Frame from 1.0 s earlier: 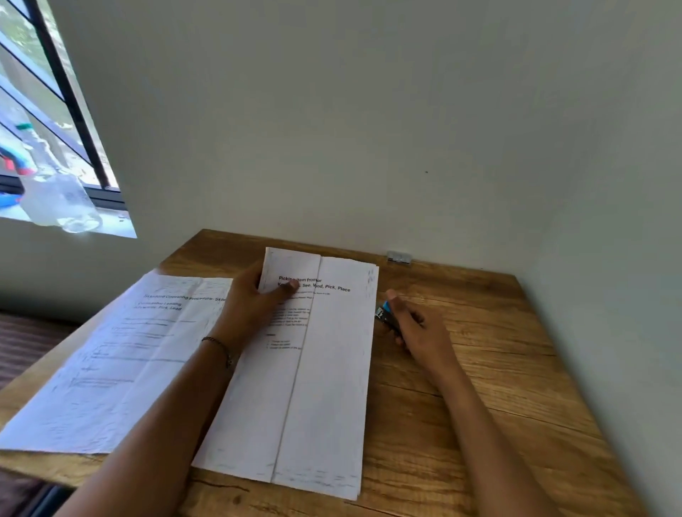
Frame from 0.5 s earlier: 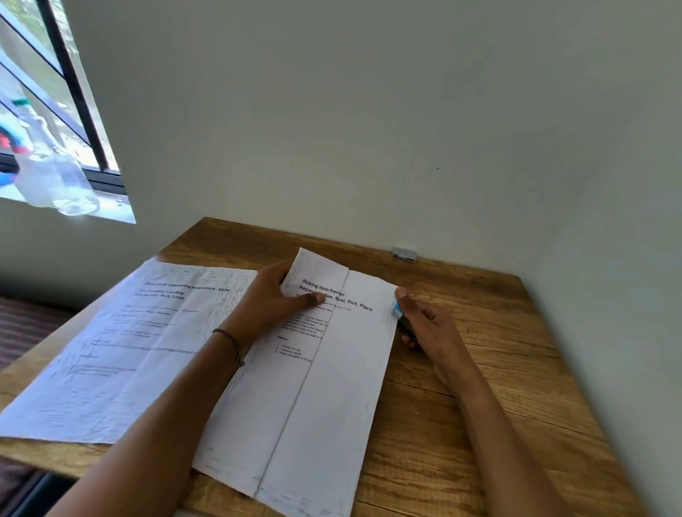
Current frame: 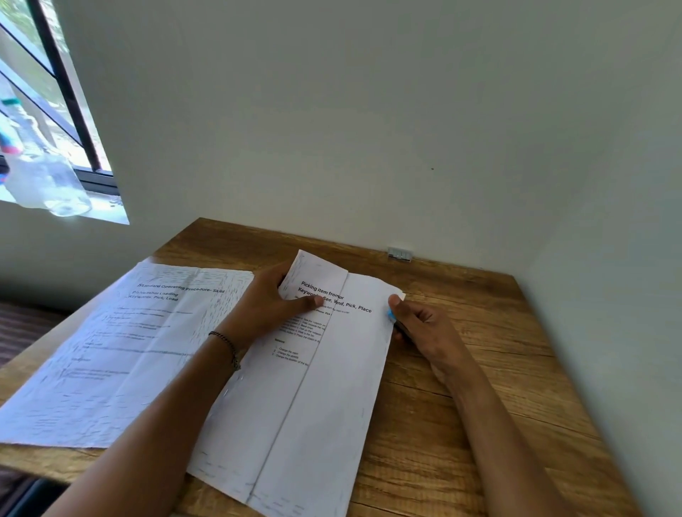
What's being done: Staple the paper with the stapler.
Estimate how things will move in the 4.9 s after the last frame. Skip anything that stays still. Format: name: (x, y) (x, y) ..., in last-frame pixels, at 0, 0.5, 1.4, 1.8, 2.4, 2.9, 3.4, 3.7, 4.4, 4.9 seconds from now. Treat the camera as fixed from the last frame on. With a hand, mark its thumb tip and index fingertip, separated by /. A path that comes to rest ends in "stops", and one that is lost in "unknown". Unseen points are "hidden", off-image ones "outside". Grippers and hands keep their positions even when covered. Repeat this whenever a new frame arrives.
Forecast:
blue and metal stapler: (397, 321) (408, 316) (418, 319) (415, 320) (413, 320) (411, 321) (409, 320) (408, 320) (419, 302) (434, 298)
creased white printed sheets with bold heading: (304, 378) (310, 377) (304, 376) (303, 377) (302, 379) (302, 382) (302, 384) (303, 383) (308, 367) (329, 343)
right hand: (392, 296)/(387, 327) (407, 283)/(386, 315) (420, 283)/(400, 310) (414, 286)/(395, 312) (414, 284)/(396, 311) (410, 288)/(395, 306) (406, 290)/(394, 305) (403, 290)/(393, 312) (385, 304)/(393, 300) (397, 300)/(406, 295)

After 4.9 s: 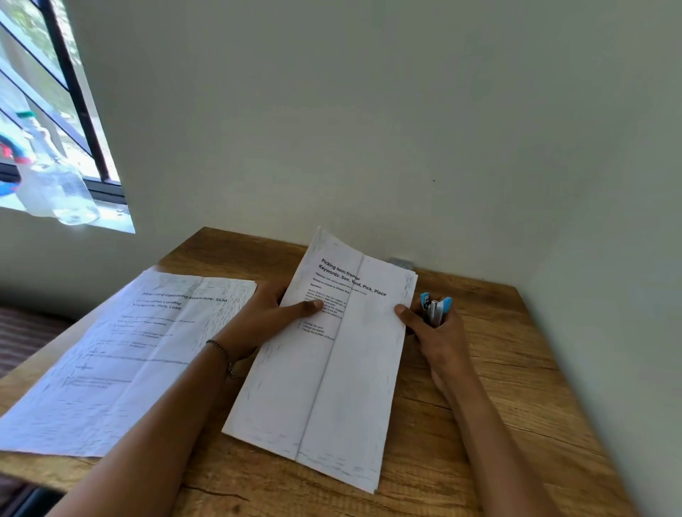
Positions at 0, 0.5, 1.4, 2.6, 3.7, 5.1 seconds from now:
blue and metal stapler: (435, 309) (430, 309) (399, 318) (396, 318) (392, 320) (366, 286)
creased white printed sheets with bold heading: (329, 354) (320, 320) (139, 351) (143, 367) (96, 372) (145, 337)
left hand: (320, 301)/(320, 291) (295, 285)/(294, 280) (133, 317)/(135, 305) (144, 328)/(130, 285) (202, 347)/(208, 322) (370, 296)/(367, 280)
right hand: (397, 311)/(407, 306) (409, 293)/(404, 300) (377, 315)/(382, 317) (374, 315)/(381, 317) (369, 322)/(378, 322) (385, 306)/(384, 301)

